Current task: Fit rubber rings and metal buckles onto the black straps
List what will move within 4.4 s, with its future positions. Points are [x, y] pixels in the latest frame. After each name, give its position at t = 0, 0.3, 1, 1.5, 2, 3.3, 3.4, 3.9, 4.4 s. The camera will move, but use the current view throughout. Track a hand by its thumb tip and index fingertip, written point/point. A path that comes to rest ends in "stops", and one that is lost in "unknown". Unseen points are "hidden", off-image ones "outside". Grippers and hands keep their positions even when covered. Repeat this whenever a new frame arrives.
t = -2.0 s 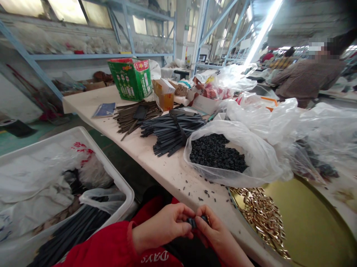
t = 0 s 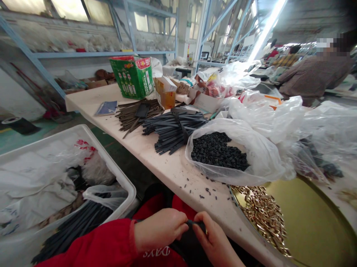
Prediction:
black strap: [189, 223] [190, 224] [192, 221] [192, 222] [179, 190] [186, 178] stops
black strap: hidden hidden hidden hidden hidden [174, 196] [176, 199] [176, 200] [170, 222]
black rubber ring: hidden hidden hidden hidden hidden hidden hidden [215, 157] [204, 192]
left hand: [188, 227]/[184, 239] [189, 229]/[188, 239] [189, 226]/[188, 243] [192, 227]/[190, 238] [204, 198]/[197, 198] [188, 182]/[188, 179] [188, 190]/[192, 181] [190, 195]/[198, 184] [192, 195]/[199, 194]
right hand: [195, 224]/[195, 228] [198, 226]/[193, 220] [197, 225]/[192, 215] [198, 223]/[196, 229] [210, 197]/[207, 207] [214, 156]/[211, 157] [212, 157]/[210, 158] [216, 158]/[214, 154] [207, 191]/[203, 184]

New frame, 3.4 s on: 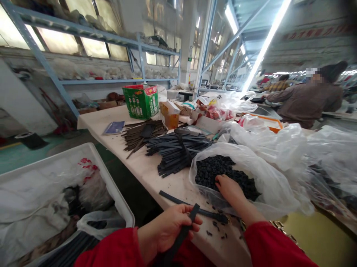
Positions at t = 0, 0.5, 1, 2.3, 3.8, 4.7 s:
black strap: [181, 237] [181, 240] outside [198, 235] [206, 241] [209, 263]
black rubber ring: hidden [222, 185] [212, 230] [209, 244] [210, 241] [211, 264]
left hand: [194, 226]/[198, 214] [197, 235]/[205, 219] [198, 234]/[207, 233] [209, 244]/[208, 248] [209, 248]/[209, 264] outside
right hand: [218, 182]/[216, 183] [223, 187]/[220, 181] [216, 230]/[211, 219] [208, 244]/[210, 242] [214, 238]/[213, 244] [216, 263]/[214, 256]

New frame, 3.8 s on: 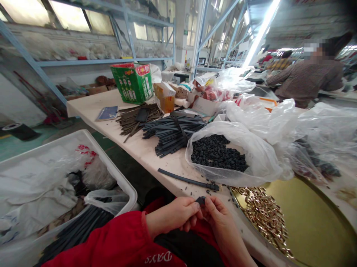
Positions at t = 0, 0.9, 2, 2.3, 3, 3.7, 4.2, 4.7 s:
black strap: [198, 202] [200, 217] [210, 196] [209, 197] [208, 240] outside [237, 213] [238, 171]
gold metal buckle: hidden hidden hidden [247, 191] [253, 220] outside [247, 224] [252, 219]
black rubber ring: [202, 201] [202, 217] hidden hidden hidden hidden hidden hidden
left hand: [200, 206]/[200, 218] [198, 224]/[197, 236] [206, 201]/[207, 206] [206, 202]/[209, 207] [216, 261]/[220, 258] outside [251, 234]/[244, 231] [240, 176]/[245, 180]
right hand: [205, 199]/[204, 204] [206, 216]/[205, 212] [248, 189]/[248, 187] [248, 192]/[248, 195] [214, 257]/[203, 233] outside [249, 218]/[235, 218] [242, 175]/[235, 178]

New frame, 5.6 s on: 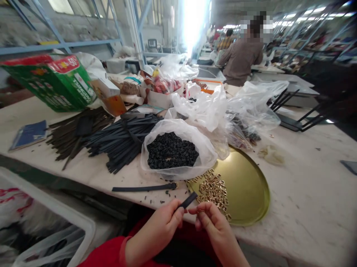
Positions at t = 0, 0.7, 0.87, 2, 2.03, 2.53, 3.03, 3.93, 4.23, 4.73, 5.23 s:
black strap: [187, 202] outside outside [189, 220] [190, 219] [190, 230] [172, 218] [158, 194] [165, 218] [172, 226] [175, 227]
gold metal buckle: [196, 211] outside outside [183, 219] [184, 220] [183, 227] [166, 217] [171, 189] [173, 212] [178, 222] [177, 224]
left hand: [184, 210]/[186, 218] outside outside [185, 224]/[182, 227] [186, 225]/[184, 227] [184, 234]/[182, 237] [171, 223]/[174, 215] [158, 197]/[161, 202] [163, 220]/[167, 227] [174, 232]/[180, 225] [175, 228]/[172, 226]
right hand: [198, 210]/[194, 210] outside outside [185, 222]/[186, 226] [186, 222]/[187, 225] [187, 233]/[186, 235] unknown

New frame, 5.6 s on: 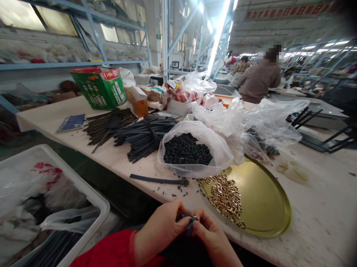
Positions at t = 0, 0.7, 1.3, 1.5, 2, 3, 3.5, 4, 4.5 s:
black strap: [186, 220] [189, 228] [185, 237] [188, 235] [187, 235] [195, 237] [169, 259] [163, 255] [154, 175]
gold metal buckle: [195, 218] [204, 225] [204, 235] [202, 234] hidden hidden hidden hidden hidden
left hand: [190, 219]/[186, 218] [190, 235]/[194, 229] [185, 242]/[185, 254] [188, 242]/[183, 255] [186, 244]/[182, 256] [194, 244]/[191, 262] [201, 242]/[198, 258] [196, 237]/[192, 257] [175, 180]/[172, 181]
right hand: [194, 223]/[197, 225] [193, 223]/[195, 229] [194, 232]/[193, 236] [193, 231]/[191, 235] [193, 236]/[185, 229] [199, 237]/[193, 223] [206, 231]/[197, 222] [199, 232]/[190, 220] [183, 188]/[182, 184]

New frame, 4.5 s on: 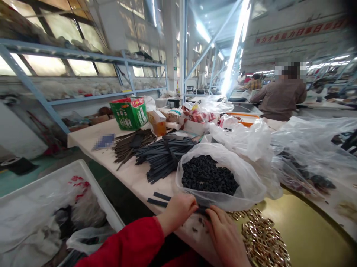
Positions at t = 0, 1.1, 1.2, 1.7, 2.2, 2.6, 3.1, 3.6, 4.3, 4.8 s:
black strap: [174, 200] [184, 203] stops
black strap: hidden [174, 191] [189, 204] [189, 228] [196, 239] [205, 235] [210, 234] [213, 232] [205, 233] [206, 235]
black rubber ring: hidden hidden hidden hidden [224, 212] [223, 232] [222, 235] [218, 233] [208, 233] [215, 239]
left hand: [197, 210]/[194, 210] [177, 191]/[169, 192] [192, 211]/[188, 210] [199, 216]/[201, 198] [209, 229]/[214, 226] [216, 228]/[219, 241] [215, 238]/[216, 245] [209, 233]/[211, 233] [203, 234]/[204, 233] [212, 243]/[210, 248]
right hand: [207, 221]/[205, 215] [218, 208]/[213, 198] [221, 193]/[217, 187] [216, 185]/[212, 184] [223, 210]/[218, 205] [226, 229]/[218, 222] [216, 239]/[215, 242] [219, 225]/[211, 230] [215, 240]/[206, 230] [216, 243]/[215, 245]

